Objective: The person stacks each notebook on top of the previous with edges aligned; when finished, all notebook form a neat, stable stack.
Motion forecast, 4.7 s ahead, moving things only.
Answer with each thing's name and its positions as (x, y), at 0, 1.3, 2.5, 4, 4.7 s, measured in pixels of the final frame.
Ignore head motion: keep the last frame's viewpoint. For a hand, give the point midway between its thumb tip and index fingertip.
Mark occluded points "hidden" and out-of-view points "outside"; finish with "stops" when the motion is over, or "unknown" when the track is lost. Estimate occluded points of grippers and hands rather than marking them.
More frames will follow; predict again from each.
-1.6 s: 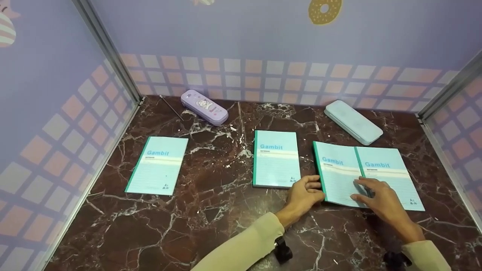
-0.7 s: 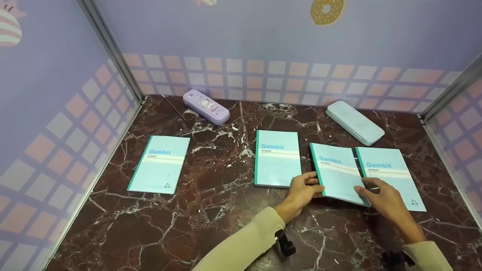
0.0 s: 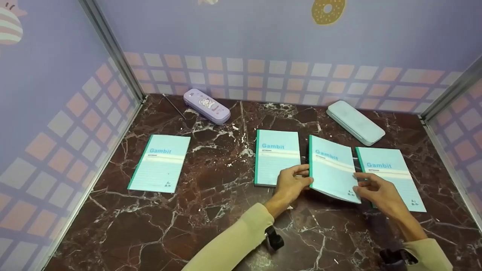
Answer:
light blue Gambit notebook: (333, 168) (298, 155) (279, 155) stops
left hand: (309, 170) (272, 166) (255, 165) (255, 174) (255, 175)
right hand: (351, 176) (316, 165) (296, 165) (296, 175) (297, 174)

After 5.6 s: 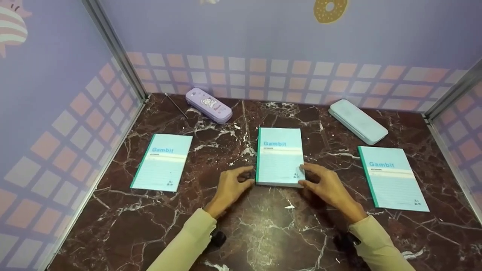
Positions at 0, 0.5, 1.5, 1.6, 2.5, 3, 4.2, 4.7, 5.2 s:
light blue Gambit notebook: (162, 162) (162, 162) (162, 162) (162, 162) (163, 162) (163, 162) (163, 161) (168, 161) (182, 155)
left hand: (250, 170) (222, 162) (169, 159) (166, 158) (139, 166) (140, 168) (138, 168) (142, 170) (156, 166)
right hand: (298, 171) (284, 161) (220, 174) (217, 174) (187, 171) (177, 176) (184, 168) (188, 167) (202, 162)

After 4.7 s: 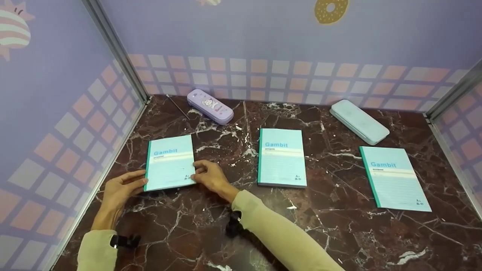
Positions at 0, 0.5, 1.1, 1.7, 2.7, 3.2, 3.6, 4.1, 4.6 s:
light blue Gambit notebook: (170, 163) (184, 156) (205, 148) (234, 146) (270, 151) (277, 153) (281, 153) stops
left hand: (144, 172) (159, 167) (180, 161) (209, 159) (246, 163) (253, 164) (258, 163) (259, 165) (260, 173)
right hand: (190, 168) (204, 163) (225, 160) (254, 158) (288, 166) (294, 167) (299, 167) (301, 169) (299, 175)

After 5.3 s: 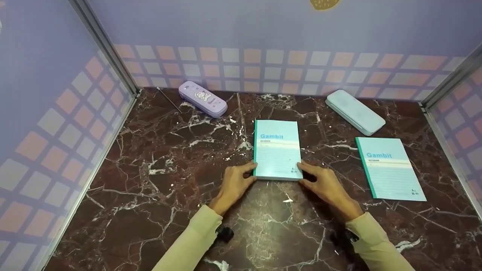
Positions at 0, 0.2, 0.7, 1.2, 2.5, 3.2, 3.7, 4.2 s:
left hand: (254, 168) (254, 167) (255, 168) (263, 160) (323, 165) (351, 174) (362, 182) (364, 184)
right hand: (297, 168) (297, 168) (298, 169) (308, 165) (371, 158) (403, 169) (409, 175) (405, 178)

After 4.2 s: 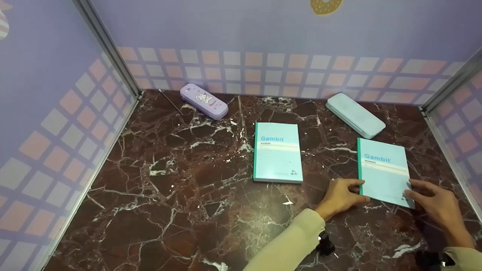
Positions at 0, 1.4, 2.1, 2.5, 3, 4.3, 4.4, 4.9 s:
light blue Gambit notebook: (385, 172) (378, 171) (370, 159) (348, 151) (318, 145) (279, 147) stops
left hand: (364, 187) (354, 173) (342, 169) (319, 163) (290, 160) (254, 161) (254, 161) (254, 165)
right hand: (405, 182) (399, 185) (394, 172) (371, 164) (339, 158) (297, 158) (297, 159) (297, 163)

